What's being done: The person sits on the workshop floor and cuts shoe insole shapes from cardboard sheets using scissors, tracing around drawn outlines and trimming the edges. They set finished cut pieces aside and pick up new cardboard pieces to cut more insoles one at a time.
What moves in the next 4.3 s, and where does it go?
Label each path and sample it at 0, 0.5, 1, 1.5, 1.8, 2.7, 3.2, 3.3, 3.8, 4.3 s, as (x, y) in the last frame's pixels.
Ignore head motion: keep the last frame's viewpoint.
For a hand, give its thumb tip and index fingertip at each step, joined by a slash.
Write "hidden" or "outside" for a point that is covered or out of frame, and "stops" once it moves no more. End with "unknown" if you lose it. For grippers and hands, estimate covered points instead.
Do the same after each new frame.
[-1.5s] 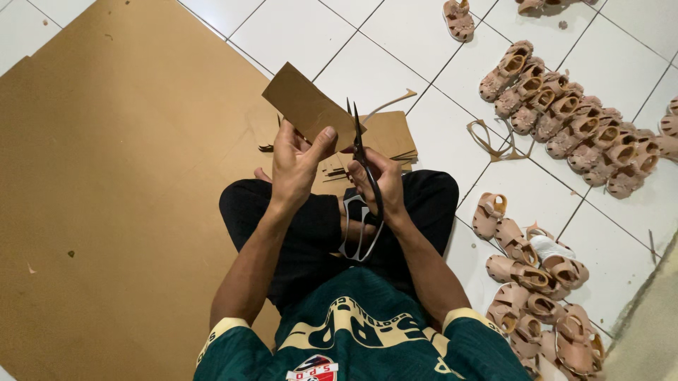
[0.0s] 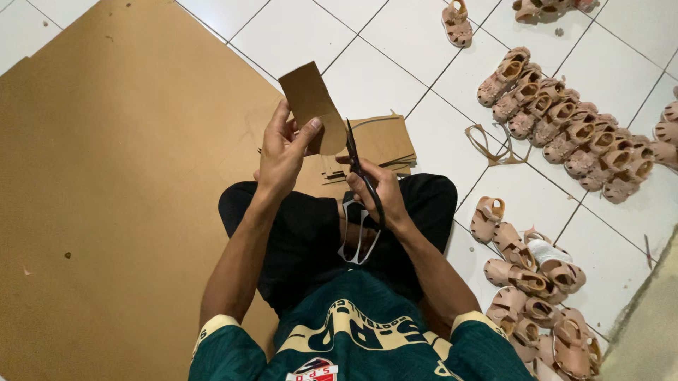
black scissors: (355, 166) (354, 163) (358, 167) (354, 170) (358, 170) (368, 179) (376, 184) (375, 184) (376, 189) (367, 162)
brown cardboard insole piece: (315, 109) (319, 117) (323, 117) (322, 125) (328, 130) (340, 139) (347, 156) (347, 156) (348, 158) (352, 169)
left hand: (317, 120)/(310, 93) (321, 131)/(316, 104) (326, 130)/(321, 104) (318, 122)/(314, 96) (325, 132)/(321, 111) (336, 140)/(334, 120) (339, 138)/(336, 126) (338, 139)/(336, 127) (341, 139)/(337, 120) (346, 147)/(345, 126)
right hand: (347, 175)/(340, 161) (344, 176)/(345, 175) (345, 178)/(345, 172) (347, 182)/(342, 166) (343, 178)/(344, 165) (353, 176)/(351, 169) (357, 175)/(351, 165) (360, 174)/(352, 162) (357, 177)/(352, 168) (352, 181)/(353, 162)

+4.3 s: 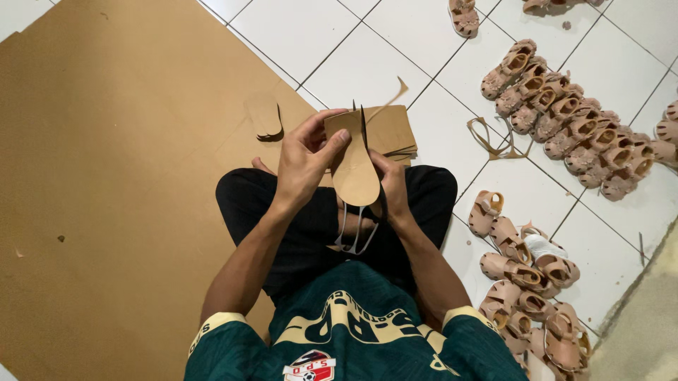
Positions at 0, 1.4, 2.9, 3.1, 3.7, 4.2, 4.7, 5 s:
brown cardboard insole piece: (353, 158) (348, 170) (324, 164) (330, 138) (320, 139) (317, 141) stops
left hand: (347, 135)/(347, 114) (350, 145)/(330, 126) (333, 133)/(334, 113) (344, 148)/(322, 105) (334, 130)/(318, 106) (335, 137)/(322, 111) stops
right hand: (353, 171)/(353, 152) (357, 166)/(354, 152) (357, 175)/(352, 162) (354, 156)/(353, 151) (348, 154)/(344, 145) (350, 155)/(348, 154) (353, 163)/(348, 148) (353, 163)/(349, 148)

